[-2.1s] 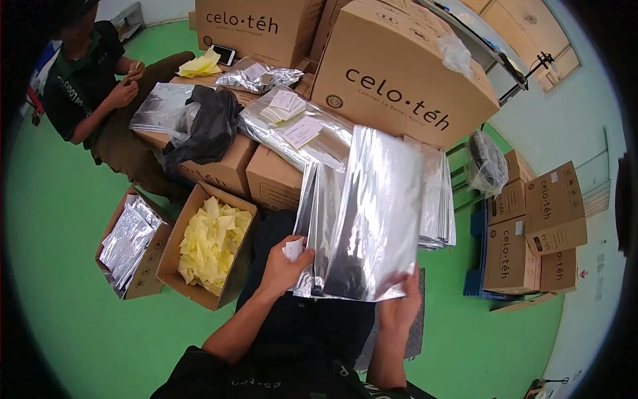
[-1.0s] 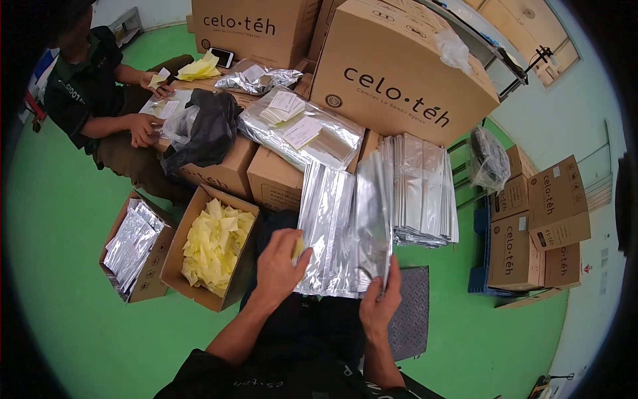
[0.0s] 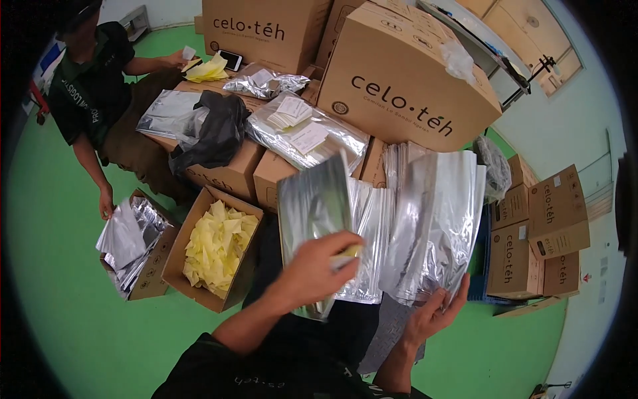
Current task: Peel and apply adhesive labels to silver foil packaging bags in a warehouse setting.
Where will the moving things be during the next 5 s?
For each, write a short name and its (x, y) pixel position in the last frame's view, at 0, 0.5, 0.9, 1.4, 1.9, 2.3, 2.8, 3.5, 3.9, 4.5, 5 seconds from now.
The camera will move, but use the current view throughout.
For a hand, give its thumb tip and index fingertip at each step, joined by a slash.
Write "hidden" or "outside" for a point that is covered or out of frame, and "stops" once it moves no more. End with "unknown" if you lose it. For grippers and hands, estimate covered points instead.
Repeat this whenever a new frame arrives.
stack of silver foil bags: (364, 239) (364, 239) (341, 242) (347, 236) (338, 236) (348, 237) (348, 237) (337, 236) (341, 239) (387, 209) (362, 206)
small bunch of silver foil bags: (436, 227) (398, 219) (331, 245) (356, 240) (409, 249) (436, 247) (435, 247) (335, 238) hidden hidden hidden
stack of white labels: (346, 255) (298, 241) (279, 239) (316, 250) (303, 242) (249, 233) (342, 255) (270, 237) (269, 235) (268, 230) hidden
left hand: (358, 261)/(362, 242) (309, 245)/(300, 227) (299, 238)/(296, 227) (333, 252)/(337, 244) (307, 247)/(302, 235) (281, 232)/(282, 219) (349, 263)/(344, 248) (286, 230)/(282, 220) (319, 223)/(312, 211) (311, 227)/(309, 205) (321, 219)/(312, 196)
right hand: (446, 291)/(468, 276) (402, 297)/(418, 275) (309, 315)/(317, 283) (329, 292)/(342, 264) (408, 296)/(414, 273) (430, 300)/(443, 275) (427, 303)/(439, 277) (357, 267)/(379, 249) (366, 256)/(385, 248) (396, 250)/(396, 242) (379, 233)/(381, 231)

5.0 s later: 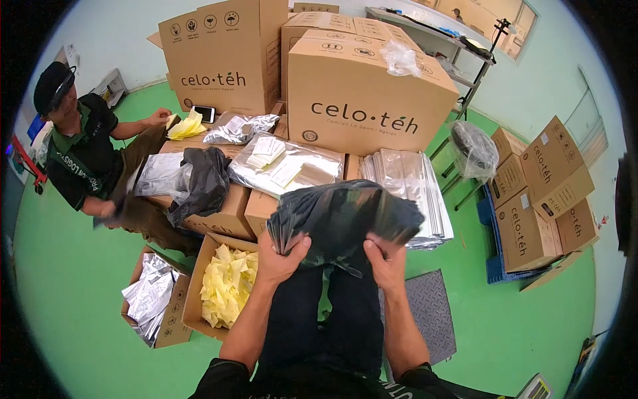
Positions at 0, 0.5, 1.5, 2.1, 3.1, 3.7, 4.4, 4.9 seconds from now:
stack of silver foil bags: (341, 221) (336, 237) (329, 249) (331, 248) (323, 246) (322, 238) stops
left hand: (308, 241)/(296, 222) (288, 273)/(286, 241) (302, 235)/(295, 234) (301, 255)/(291, 244) (288, 254)/(278, 248) (333, 289)/(340, 293) (327, 296)/(328, 290) (329, 305)/(330, 299)
right hand: (366, 242)/(369, 240) (362, 270)/(383, 239) (364, 254)/(374, 242) (362, 270)/(376, 246) (364, 266)/(373, 251) (326, 324)/(328, 279) (336, 302)/(337, 293) (333, 307)/(337, 300)

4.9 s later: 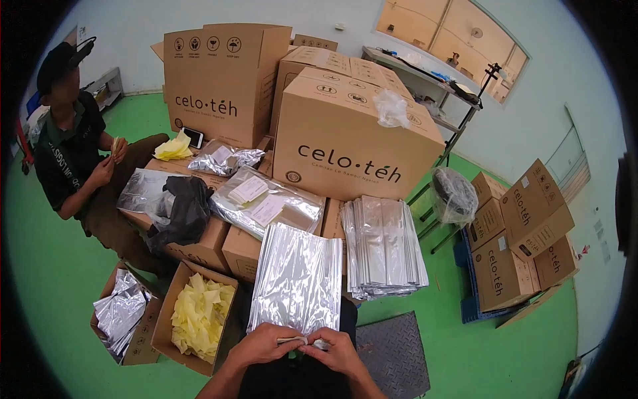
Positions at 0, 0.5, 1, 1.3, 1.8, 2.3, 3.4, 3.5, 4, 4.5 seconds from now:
stack of white labels: (290, 340) (289, 345) (294, 344) (296, 343) (293, 337) (256, 326) (301, 335) (299, 326) hidden hidden
white adhesive label: hidden hidden hidden hidden hidden (287, 308) (297, 302) (307, 293) (299, 287) (292, 289)
yellow backing paper: hidden hidden hidden hidden hidden hidden (335, 316) (342, 300) (318, 294) (346, 296)
left hand: (301, 345)/(303, 340) (302, 351)/(301, 345) (305, 348)/(303, 343) (307, 346)/(303, 341) (308, 335)/(305, 326) (267, 313)/(272, 313) (302, 327)/(303, 314) (304, 327)/(305, 310) (292, 311)/(295, 295) (262, 291)/(254, 279)
right hand: (305, 348)/(309, 341) (308, 351)/(309, 344) (307, 345)/(312, 341) (308, 342)/(312, 338) (314, 332)/(315, 329) (371, 313)/(372, 311) (321, 307)/(322, 306) (322, 294)/(323, 297) (310, 297)/(322, 290) (334, 296)/(348, 284)

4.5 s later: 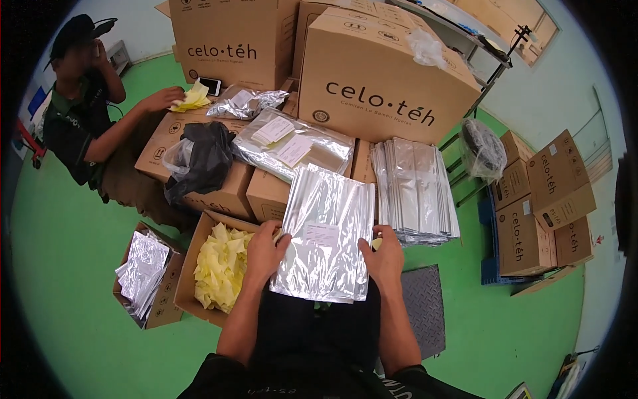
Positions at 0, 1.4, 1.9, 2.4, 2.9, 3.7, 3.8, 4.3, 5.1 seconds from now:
silver foil bag: (324, 235) (142, 271) (142, 271) (142, 271) (142, 271) (142, 271) (142, 271) (142, 271) hidden
stack of white labels: hidden (318, 286) (322, 288) (314, 290) (318, 293) (321, 286) (319, 287) (277, 267) (327, 265)
white adhesive label: hidden hidden hidden hidden hidden hidden hidden (305, 241) (335, 239)
yellow backing paper: (377, 242) (368, 293) (365, 296) (352, 300) (342, 298) (359, 287) (360, 287) (395, 283) (364, 240)
left hand: (289, 237)/(281, 224) (327, 285)/(332, 280) (337, 289)/(337, 283) (328, 299)/(329, 295) (325, 301)/(328, 293) (337, 286)/(335, 277) (335, 286)/(335, 278) (288, 250)/(292, 246) (332, 269)/(330, 250)
right hand: (364, 242)/(379, 230) (350, 285)/(355, 273) (346, 295)/(348, 287) (333, 304)/(336, 298) (329, 298)/(335, 292) (342, 284)/(345, 279) (341, 285)/(343, 281) (410, 256)/(410, 255) (349, 239)/(352, 241)

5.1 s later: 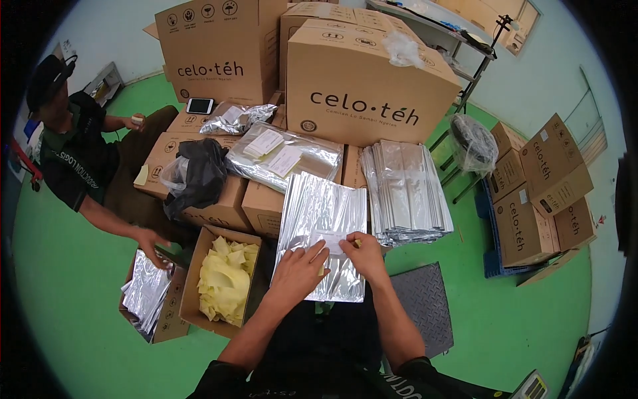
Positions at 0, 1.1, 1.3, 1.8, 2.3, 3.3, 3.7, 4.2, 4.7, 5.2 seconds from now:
stack of white labels: (322, 269) (267, 292) (224, 285) (229, 290) (291, 295) (303, 305) (308, 298) (307, 288) (176, 291) (174, 301)
white adhesive label: hidden hidden hidden hidden hidden hidden hidden hidden (173, 250) (177, 265)
yellow backing paper: (357, 242) (264, 258) (244, 261) hidden hidden hidden hidden hidden hidden hidden
left hand: (327, 272)/(324, 254) (279, 292)/(272, 273) (237, 280)/(234, 273) (230, 277)/(239, 277) (305, 293)/(306, 286) (311, 305)/(310, 299) (314, 298)/(314, 291) (326, 285)/(324, 276) (157, 269)/(165, 261) (177, 283)/(176, 278)
right hand: (342, 242)/(345, 244) (281, 266)/(272, 265) (260, 267)/(255, 253) (315, 282)/(311, 273) (316, 297)/(317, 287) (317, 305)/(321, 298) (324, 293)/(326, 288) (330, 286)/(331, 283) (256, 283)/(260, 280) (227, 288)/(222, 279)

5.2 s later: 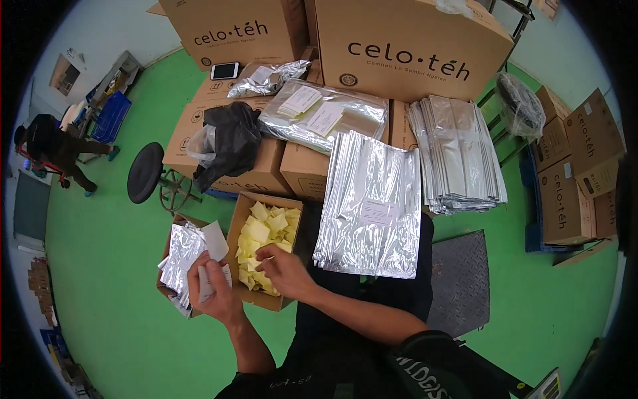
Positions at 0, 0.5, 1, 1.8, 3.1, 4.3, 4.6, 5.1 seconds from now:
silver foil bag: (373, 206) (378, 206) (376, 210) (232, 217) (186, 258) stops
stack of white labels: (211, 280) (329, 230) (327, 225) (184, 263) (206, 295) (344, 257) (370, 259) (371, 272)
white adhesive label: (379, 211) (379, 212) (372, 213) (230, 224) hidden hidden hidden hidden
white adhesive label: (213, 241) (411, 214) (442, 211) (381, 201) (377, 206) stops
left hand: (215, 260)/(213, 255) (357, 242)/(335, 223) (335, 227)/(327, 218) (191, 250)/(191, 243) (196, 285)/(198, 285) (354, 252)/(363, 248) (383, 259)/(386, 252) (381, 277)/(384, 271)
right hand: (269, 259)/(265, 249) (414, 232)/(412, 221) (447, 230)/(445, 219) (391, 205)/(390, 212) (382, 234)/(389, 219) (386, 252)/(392, 234) (393, 259)/(397, 250) (391, 282)/(394, 275)

